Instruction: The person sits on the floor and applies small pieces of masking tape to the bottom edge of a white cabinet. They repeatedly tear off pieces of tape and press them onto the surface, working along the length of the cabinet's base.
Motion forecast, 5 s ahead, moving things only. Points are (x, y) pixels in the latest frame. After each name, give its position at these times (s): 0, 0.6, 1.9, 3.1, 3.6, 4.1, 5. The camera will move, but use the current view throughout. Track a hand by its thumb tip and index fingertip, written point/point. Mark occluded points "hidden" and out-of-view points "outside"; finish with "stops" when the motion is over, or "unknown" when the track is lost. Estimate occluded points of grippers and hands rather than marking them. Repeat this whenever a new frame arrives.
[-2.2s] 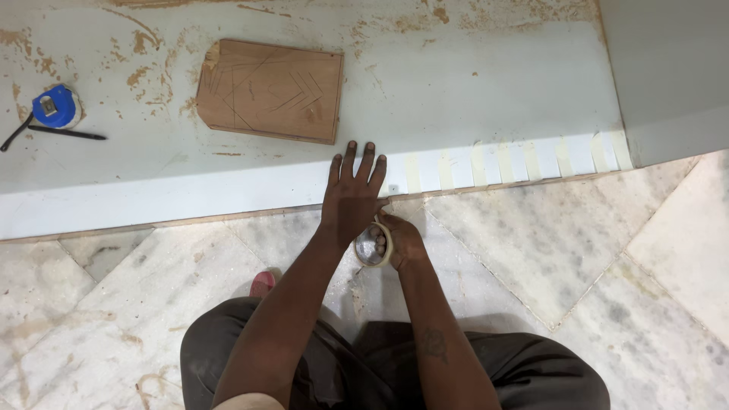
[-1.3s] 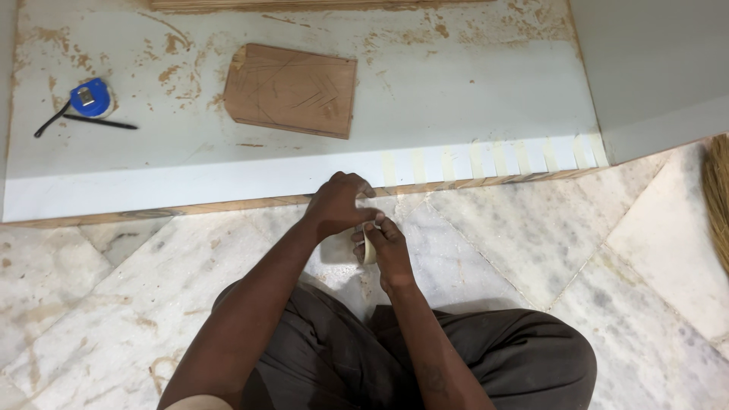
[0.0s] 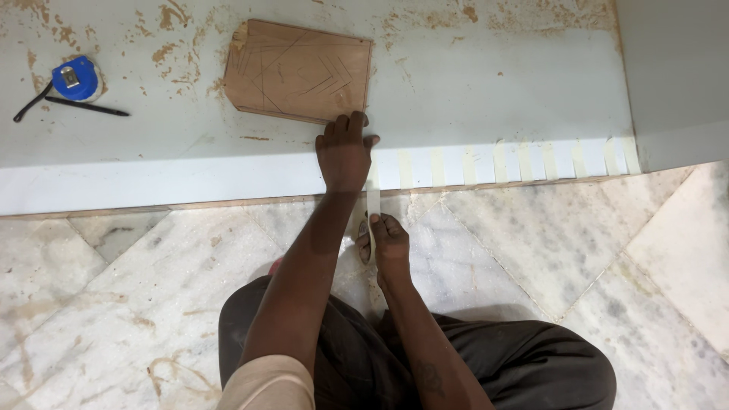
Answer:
roll of masking tape: (370, 239) (363, 240) hidden hidden hidden hidden (333, 259)
left hand: (377, 139)/(362, 124) (378, 199)/(374, 142) (490, 275)/(498, 195) unknown
right hand: (373, 214)/(364, 220) (369, 210)/(361, 218) (459, 245)/(453, 243) unknown

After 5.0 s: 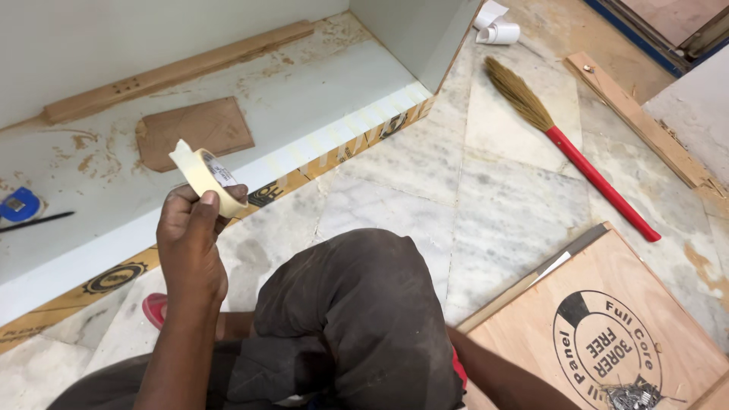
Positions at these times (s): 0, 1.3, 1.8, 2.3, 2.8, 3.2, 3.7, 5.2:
roll of masking tape: (212, 182) (258, 200) (290, 236) (283, 222) (263, 224) (283, 227) (278, 234) (275, 250)
left hand: (209, 194)/(215, 186) (254, 207)/(264, 210) (287, 242)/(293, 244) (278, 226)/(288, 230) (255, 231)/(267, 228) (242, 245)/(250, 257) (243, 218)/(231, 215) (254, 237)/(249, 205)
right hand: (461, 209)/(448, 212) (387, 142)/(405, 121) (383, 110)/(399, 97) (315, 143)/(321, 123) (264, 236)/(265, 225) (287, 240)/(289, 236) (282, 246)/(287, 244) (277, 258)/(283, 257)

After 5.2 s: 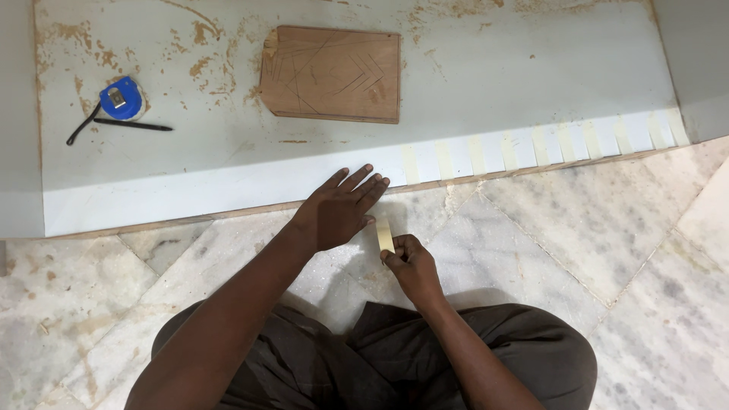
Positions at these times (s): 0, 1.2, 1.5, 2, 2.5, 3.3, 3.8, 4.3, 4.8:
roll of masking tape: (385, 239) (386, 230) (384, 228) (387, 224) (380, 217) (377, 216) (375, 217) (375, 219) (381, 226)
left hand: (372, 222)/(383, 182) (295, 155)/(287, 150) (336, 163)/(319, 178) (367, 184)/(373, 185) (369, 176)/(372, 163) (368, 153)/(369, 141) (368, 156)/(367, 142) (384, 175)/(371, 128) (376, 134)/(369, 112)
right hand: (384, 252)/(388, 249) (386, 249)/(392, 246) (384, 248)/(389, 245) (386, 242)/(390, 233) (382, 214)/(384, 217) (382, 200)/(387, 210) (380, 200)/(385, 210) (379, 202)/(385, 211) (384, 205)/(389, 204)

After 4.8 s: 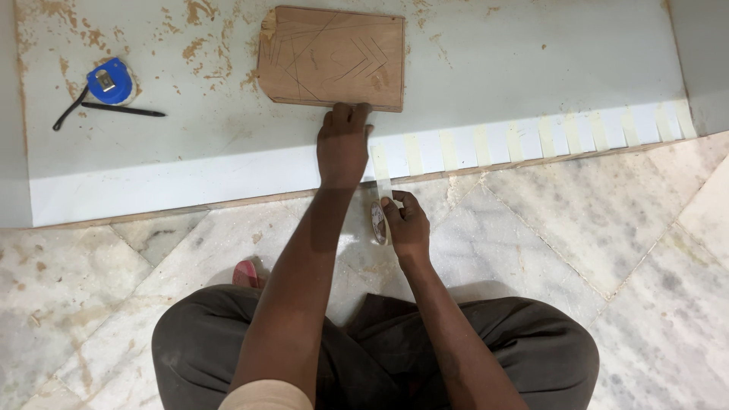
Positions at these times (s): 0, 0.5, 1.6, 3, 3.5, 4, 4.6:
roll of masking tape: (382, 222) (385, 224) (380, 219) (369, 217) (363, 216) (366, 216) (368, 226)
left hand: (374, 127)/(366, 105) (375, 130)/(360, 106) (383, 187)/(367, 132) (367, 180)/(360, 182) (359, 153)/(353, 149) (360, 152)/(353, 147) (370, 141)/(336, 107)
right hand: (384, 200)/(389, 199) (388, 201)/(385, 203) (386, 192)/(379, 198) (373, 209)/(392, 188) (365, 194)/(377, 186) (368, 195)/(372, 188) (369, 202)/(362, 207)

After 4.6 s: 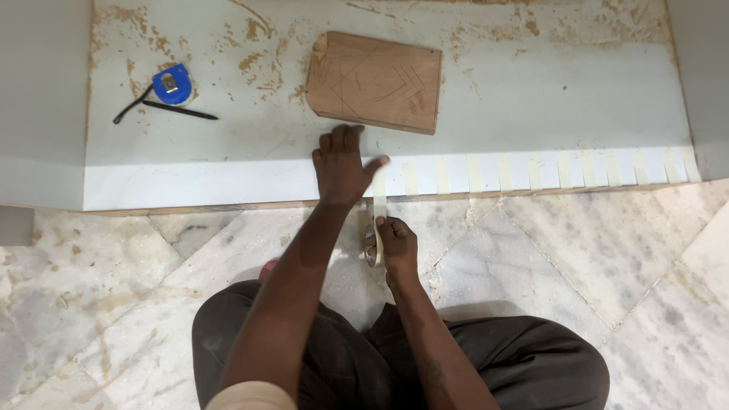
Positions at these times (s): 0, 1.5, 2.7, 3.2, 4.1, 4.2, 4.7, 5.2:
roll of masking tape: (376, 243) (361, 260) (353, 232) (353, 226) (353, 244) (352, 242) (336, 239) (368, 258)
left hand: (388, 161)/(359, 125) (361, 182)/(384, 148) (357, 170)/(352, 166) (359, 165)/(352, 154) (366, 207)/(359, 143) (363, 207)/(359, 146) (356, 203)/(357, 150) (363, 208)/(350, 156)
right hand: (380, 219)/(372, 223) (374, 242)/(364, 239) (355, 211)/(361, 203) (353, 203)/(351, 200) (359, 216)/(351, 225) (359, 214)/(354, 222) (341, 213)/(341, 213) (370, 242)/(370, 226)

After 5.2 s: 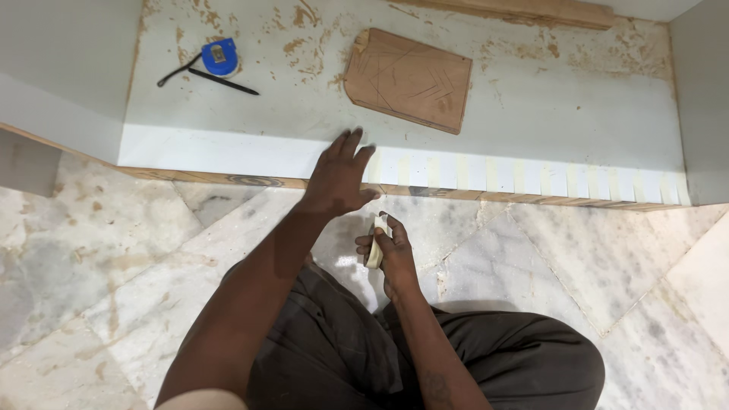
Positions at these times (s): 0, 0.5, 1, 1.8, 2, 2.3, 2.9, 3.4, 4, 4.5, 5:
roll of masking tape: (375, 245) (370, 233) (353, 225) (349, 227) (347, 229) (347, 227) (342, 226) (366, 240) (473, 284) hidden hidden
left hand: (377, 195)/(371, 144) (379, 207)/(372, 202) (364, 167)/(355, 164) (364, 161)/(359, 116) (366, 139)/(356, 99) (363, 190)/(360, 129) (354, 194)/(364, 143) (343, 170)/(364, 141) (310, 245)/(302, 210) unknown
right hand: (379, 228)/(379, 216) (370, 216)/(386, 190) (356, 204)/(355, 202) (353, 204)/(347, 209) (354, 204)/(346, 209) (353, 200)/(343, 206) (356, 202)/(348, 204) (379, 217)/(370, 215) (428, 293)/(471, 261) unknown

